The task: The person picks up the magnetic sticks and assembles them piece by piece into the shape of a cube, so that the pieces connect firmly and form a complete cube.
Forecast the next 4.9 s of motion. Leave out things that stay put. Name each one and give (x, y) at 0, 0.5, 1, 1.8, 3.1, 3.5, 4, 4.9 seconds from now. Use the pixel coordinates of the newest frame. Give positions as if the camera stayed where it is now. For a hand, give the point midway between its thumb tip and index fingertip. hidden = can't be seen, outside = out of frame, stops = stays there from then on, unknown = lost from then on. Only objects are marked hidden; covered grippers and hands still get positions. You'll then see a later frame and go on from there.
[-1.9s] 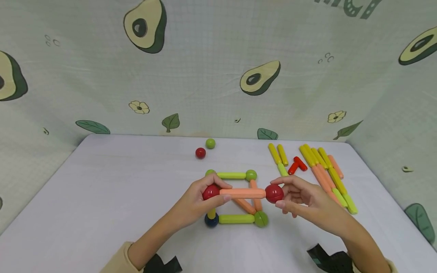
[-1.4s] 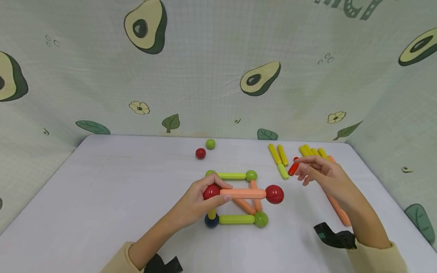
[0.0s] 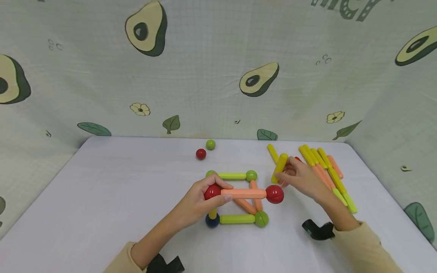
yellow magnetic stick: (279, 168) (266, 208) stops
short red magnetic stick: (292, 169) (292, 169) (292, 169) (291, 171) (295, 174) (288, 167) (228, 227) (223, 205)
left hand: (232, 196) (231, 196) (230, 196) (229, 196) (229, 197) (229, 196) (227, 194) (220, 196)
right hand: (280, 174) (268, 212) (267, 213) (286, 173) (300, 179) (290, 174) (227, 234) (224, 203)

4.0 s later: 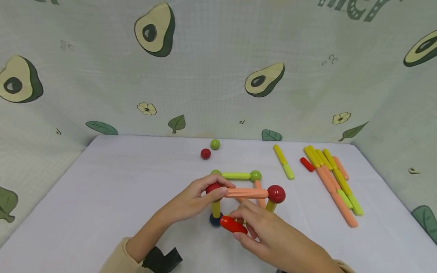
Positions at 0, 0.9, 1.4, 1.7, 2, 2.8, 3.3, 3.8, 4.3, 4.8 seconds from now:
short red magnetic stick: (233, 225) (228, 204) stops
yellow magnetic stick: (280, 155) (280, 155) (280, 155) (280, 155) (280, 155) (280, 155) (278, 155) (280, 154) (302, 159) (297, 235)
right hand: (232, 233) (228, 202) (230, 205) (239, 216) (249, 227) (289, 155) (286, 163) (290, 162) (303, 165) (291, 231)

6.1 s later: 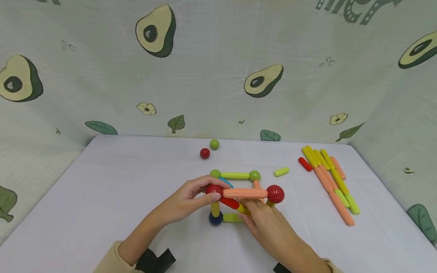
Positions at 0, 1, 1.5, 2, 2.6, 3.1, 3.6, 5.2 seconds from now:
partly built magnetic cube frame: (240, 197) (241, 198) (241, 197) (241, 197) (239, 190) (238, 186) stops
red magnetic ball: (275, 194) (275, 194) (278, 194) (277, 194) (256, 200) (230, 188) (225, 184) (224, 184)
yellow magnetic stick: (270, 204) (270, 204) (270, 209) (270, 209) (251, 215) (226, 204) (223, 200) (224, 201)
short red magnetic stick: (230, 202) (230, 202) (232, 203) (232, 203) (221, 180) (221, 165) hidden hidden
yellow magnetic stick: (243, 209) (252, 212) (251, 211) (251, 211) (234, 203) (222, 186) hidden hidden
left hand: (227, 195) (228, 195) (219, 209) (219, 220) (214, 193) (217, 174) (220, 171) (226, 188)
right hand: (240, 213) (291, 223) (260, 180) (254, 179) (269, 192) (271, 210) (269, 215) unknown

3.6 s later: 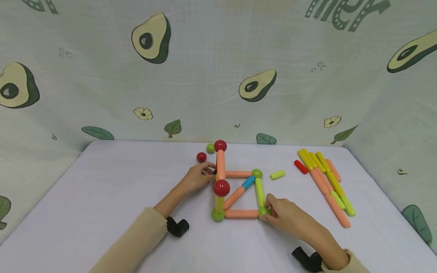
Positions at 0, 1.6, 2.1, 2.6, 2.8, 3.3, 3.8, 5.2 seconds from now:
long peach magnetic stick: (337, 210) hidden hidden (330, 197) (314, 188) (264, 184) (250, 187) (252, 188)
left hand: (216, 175) (222, 192) (222, 192) (222, 192) (222, 191) (223, 192) (224, 192) (202, 158)

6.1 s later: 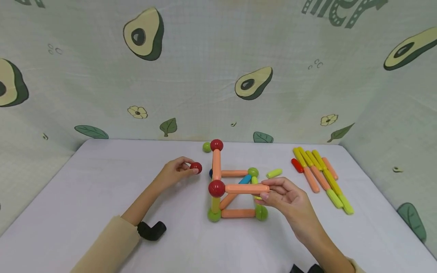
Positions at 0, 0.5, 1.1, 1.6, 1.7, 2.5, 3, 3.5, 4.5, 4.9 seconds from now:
red magnetic ball: (196, 168) (201, 220) (236, 237) (238, 237) (239, 237) (239, 237) (239, 237) (239, 237) (245, 219) (272, 191)
left hand: (195, 170) (204, 223) (239, 246) (239, 241) (238, 236) (233, 187) (235, 190) stops
right hand: (264, 191) (264, 190) (264, 190) (264, 189) (264, 189) (263, 191) (263, 191) (250, 207) (246, 224) (274, 195)

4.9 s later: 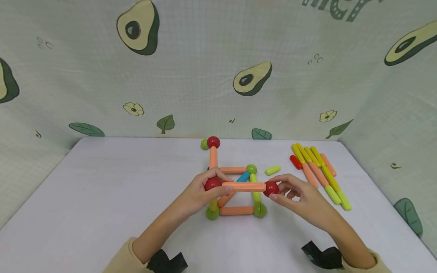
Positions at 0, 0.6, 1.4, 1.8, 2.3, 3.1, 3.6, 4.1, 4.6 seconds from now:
long peach magnetic stick: (309, 175) (309, 175) (309, 175) (309, 175) (310, 174) (310, 176) (313, 181) (298, 192) (280, 193)
yellow magnetic stick: (298, 154) (298, 154) (298, 154) (298, 154) (298, 154) (298, 156) (302, 164) (303, 169) (303, 169)
right hand: (273, 192) (278, 188) (317, 168) (317, 174) (313, 178) (316, 183) (314, 184) (304, 201) (279, 200)

